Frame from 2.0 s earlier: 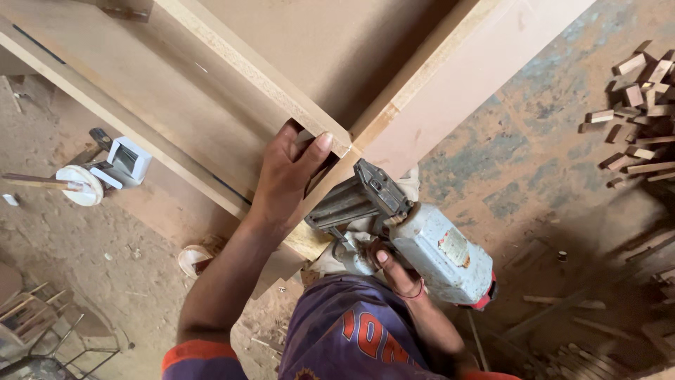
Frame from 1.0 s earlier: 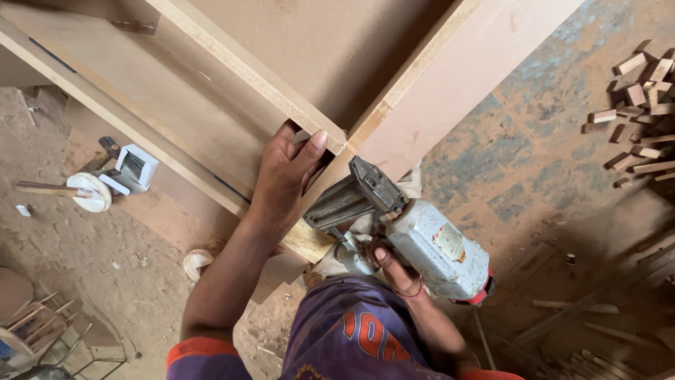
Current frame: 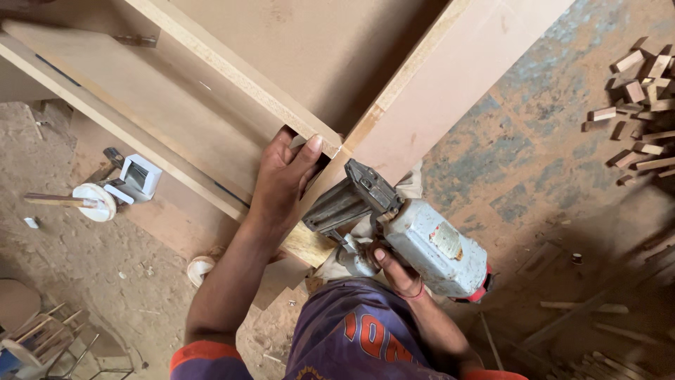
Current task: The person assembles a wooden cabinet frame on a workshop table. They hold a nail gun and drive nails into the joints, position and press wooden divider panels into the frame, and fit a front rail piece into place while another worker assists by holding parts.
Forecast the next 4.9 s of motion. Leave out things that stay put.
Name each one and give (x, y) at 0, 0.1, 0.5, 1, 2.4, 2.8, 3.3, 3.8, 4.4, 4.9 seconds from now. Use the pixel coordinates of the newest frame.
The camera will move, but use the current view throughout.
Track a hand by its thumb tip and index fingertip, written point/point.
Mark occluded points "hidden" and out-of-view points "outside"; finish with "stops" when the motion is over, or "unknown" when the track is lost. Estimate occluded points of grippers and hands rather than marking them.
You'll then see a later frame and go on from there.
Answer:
grey pneumatic nail gun: (408, 232) (407, 231) (410, 247) (416, 262) (408, 238) (405, 234) (402, 236) (402, 232) (402, 224) (489, 181)
narrow wooden rail: (227, 65) (226, 64) (213, 53) (203, 35) (210, 46) (218, 50) (221, 52) (223, 56) (231, 64) (173, 27)
left hand: (317, 139)/(320, 120) (317, 138)/(320, 122) (316, 144)/(319, 130) (317, 156)/(323, 142) (338, 176)/(328, 148) (340, 169)/(329, 159) (334, 176)/(310, 123) (329, 177)/(285, 108) (338, 175)/(286, 106) (347, 165)/(347, 127)
right hand: (380, 252)/(377, 249) (379, 253)/(376, 248) (376, 261)/(374, 249) (384, 275)/(407, 291) (374, 254)/(379, 261) (378, 251)/(386, 228) (376, 254)/(379, 232) (375, 252)/(378, 224) (375, 249)/(373, 243) (464, 214)/(469, 208)

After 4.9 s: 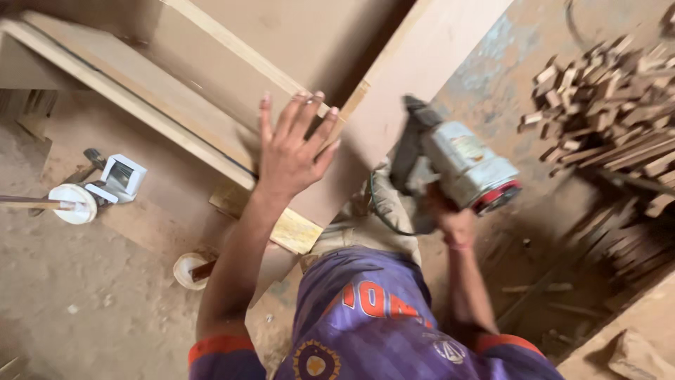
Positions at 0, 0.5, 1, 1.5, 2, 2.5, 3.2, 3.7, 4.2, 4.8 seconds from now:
grey pneumatic nail gun: (448, 160) (623, 42) outside outside outside outside outside hidden hidden hidden
narrow wooden rail: (237, 47) (237, 47) (237, 47) (237, 47) (237, 47) (237, 47) (237, 47) (237, 47) outside outside
green air hose: hidden (489, 164) outside outside outside outside outside stops
left hand: (337, 143)/(338, 108) (347, 134)/(347, 112) (342, 118)/(310, 102) (350, 120)/(327, 93) (352, 112)/(332, 95) (347, 111)/(324, 89) (312, 90)/(300, 96) (308, 80)/(304, 99) (224, 13)/(217, 26) (226, 21)/(226, 23)
right hand: (431, 191)/(434, 185) (596, 88)/(601, 79) outside outside outside outside outside (300, 42)/(277, 9) outside outside

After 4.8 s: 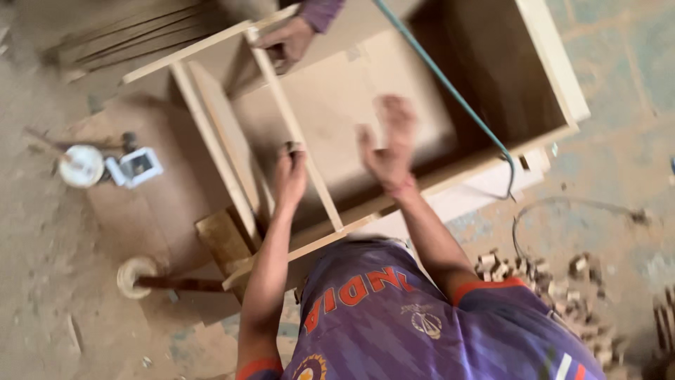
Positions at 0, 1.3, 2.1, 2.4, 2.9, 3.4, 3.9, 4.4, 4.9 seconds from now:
left hand: (301, 146)/(298, 142) (292, 182)/(284, 171) (306, 176)/(287, 159) (305, 135)/(289, 136) (314, 149)/(308, 146) (314, 149)/(309, 146) (310, 146)/(307, 147) (274, 233)/(268, 228) (226, 363)/(228, 367)
right hand: (369, 126)/(391, 101) (506, 58)/(510, 40) (300, 121)/(298, 122) (302, 132)/(298, 120) (303, 133)/(298, 129) (301, 134)/(298, 127) (299, 134)/(297, 127) (320, 107)/(310, 107) (195, 305)/(185, 262)

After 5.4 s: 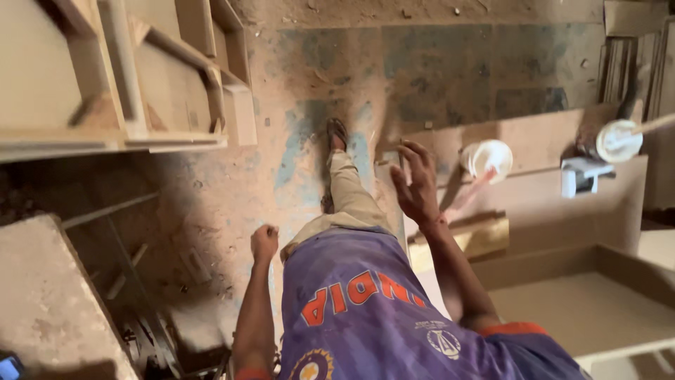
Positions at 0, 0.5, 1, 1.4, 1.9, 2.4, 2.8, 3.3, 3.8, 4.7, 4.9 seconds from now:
left hand: (285, 211)/(280, 217) (279, 124)/(277, 148) (266, 108)/(261, 119) (258, 184)/(251, 194) (262, 206)/(256, 213) (276, 190)/(270, 193) (280, 218)/(278, 218) (271, 206)/(275, 210) (265, 178)/(259, 183) (318, 187)/(309, 187) (334, 193)/(327, 191)
right hand: (392, 165)/(400, 145) (362, 93)/(368, 97) (348, 96)/(353, 108) (335, 148)/(344, 149) (343, 176)/(352, 176) (350, 158)/(357, 156) (349, 165)/(355, 161) (352, 178)/(360, 178) (346, 185)/(353, 186) (359, 259)/(358, 264) (364, 269)/(362, 272)

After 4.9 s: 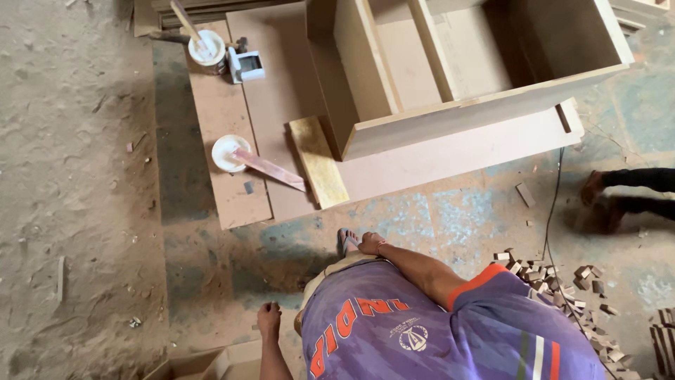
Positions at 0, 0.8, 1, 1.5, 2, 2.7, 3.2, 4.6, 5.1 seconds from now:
left hand: (277, 285)/(279, 290) (311, 274)/(310, 278) (309, 271)/(308, 277) (310, 262)/(308, 262) (309, 258)/(305, 261) (309, 263)/(304, 265) (328, 179)/(328, 180) (383, 95)/(360, 93) (385, 100)/(359, 94)
right hand: (351, 244)/(358, 243) (384, 230)/(389, 229) (384, 236)/(390, 237) (378, 243)/(383, 244) (377, 244)/(384, 245) (382, 244)/(382, 246) (434, 220)/(435, 227) (468, 171)/(466, 180) (460, 161)/(461, 164)

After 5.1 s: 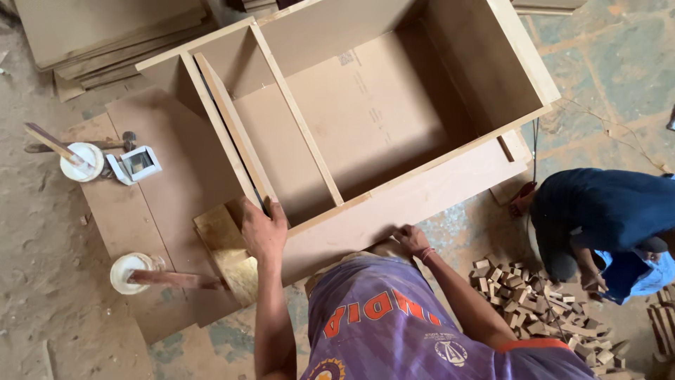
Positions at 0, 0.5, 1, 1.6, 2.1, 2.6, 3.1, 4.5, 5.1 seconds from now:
rectangular MDF flap panel: (236, 127) (236, 127) (236, 127) (236, 127) (236, 127) (235, 137) (258, 139) (270, 142) (279, 158)
left hand: (273, 200)/(245, 197) (267, 203)/(236, 200) (262, 196)/(241, 199) (262, 195)/(242, 196) (265, 195)/(245, 198) (262, 195)/(244, 197) (254, 194)/(239, 198) (262, 196)/(243, 197) (258, 205)/(246, 201)
right hand: (386, 228)/(391, 226) (386, 175)/(387, 163) (365, 171)/(366, 156) (369, 169)/(371, 158) (338, 137)/(334, 152) (268, 110)/(251, 152) (281, 102)/(280, 144) (301, 94)/(269, 119) (304, 96)/(273, 120)

